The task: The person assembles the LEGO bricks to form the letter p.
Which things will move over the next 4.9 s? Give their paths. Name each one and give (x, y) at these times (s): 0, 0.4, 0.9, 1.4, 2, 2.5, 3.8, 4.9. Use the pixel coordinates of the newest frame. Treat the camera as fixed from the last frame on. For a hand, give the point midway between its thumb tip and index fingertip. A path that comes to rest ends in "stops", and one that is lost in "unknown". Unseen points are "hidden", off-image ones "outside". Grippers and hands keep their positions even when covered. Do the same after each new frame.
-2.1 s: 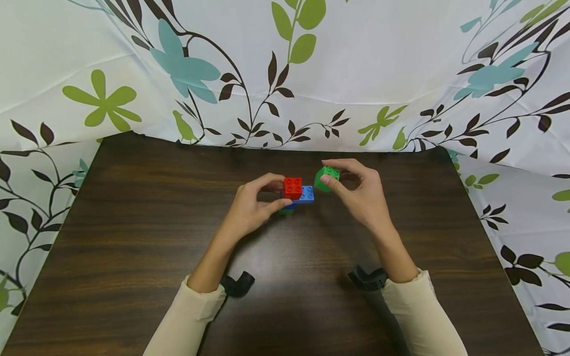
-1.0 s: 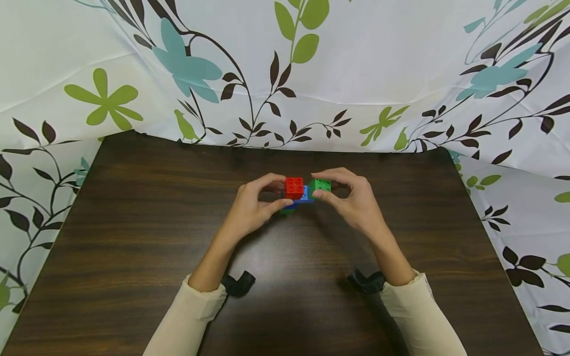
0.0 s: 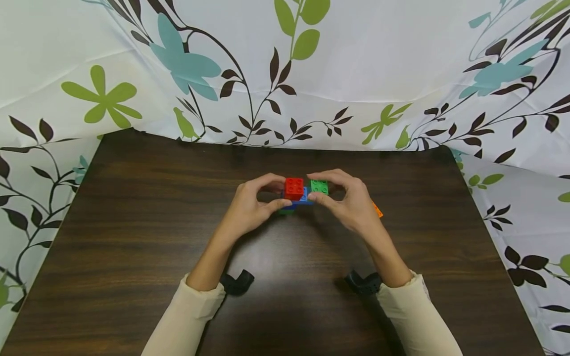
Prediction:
orange rectangular LEGO brick: (378, 211) (378, 211) (378, 211) (378, 211) (378, 211) (364, 208) (362, 203) (350, 195)
right hand: (308, 187) (313, 188) (324, 188) (343, 187) (361, 194) (362, 198) (364, 201) (354, 192)

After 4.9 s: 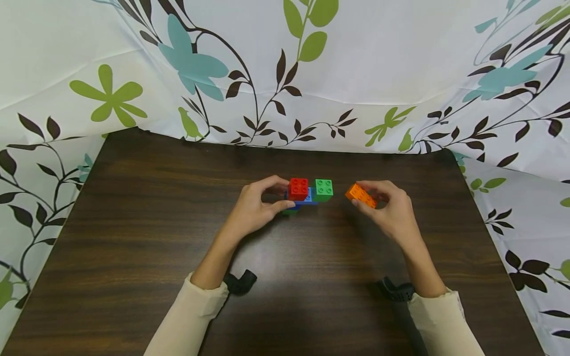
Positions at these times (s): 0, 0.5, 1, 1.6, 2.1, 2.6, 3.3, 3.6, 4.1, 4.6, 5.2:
orange rectangular LEGO brick: (362, 196) (363, 188) (361, 180) (341, 177) (322, 179) (313, 184) stops
right hand: (357, 194) (360, 184) (358, 178) (337, 174) (318, 176) (307, 183) stops

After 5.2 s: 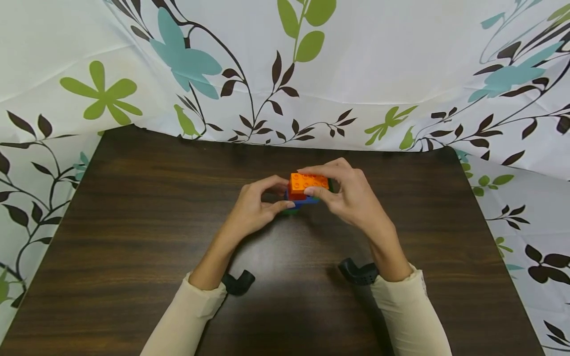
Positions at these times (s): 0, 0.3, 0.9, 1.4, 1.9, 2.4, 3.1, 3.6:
green square LEGO brick: (330, 185) (331, 186) (330, 192) (327, 192) (321, 187) (320, 181) (313, 184) (310, 189)
orange rectangular LEGO brick: (309, 183) (308, 184) (309, 183) (308, 181) (306, 171) (305, 162) (299, 169) (296, 176)
right hand: (302, 182) (300, 181) (299, 181) (302, 180) (317, 172) (321, 179) (315, 187) (312, 191)

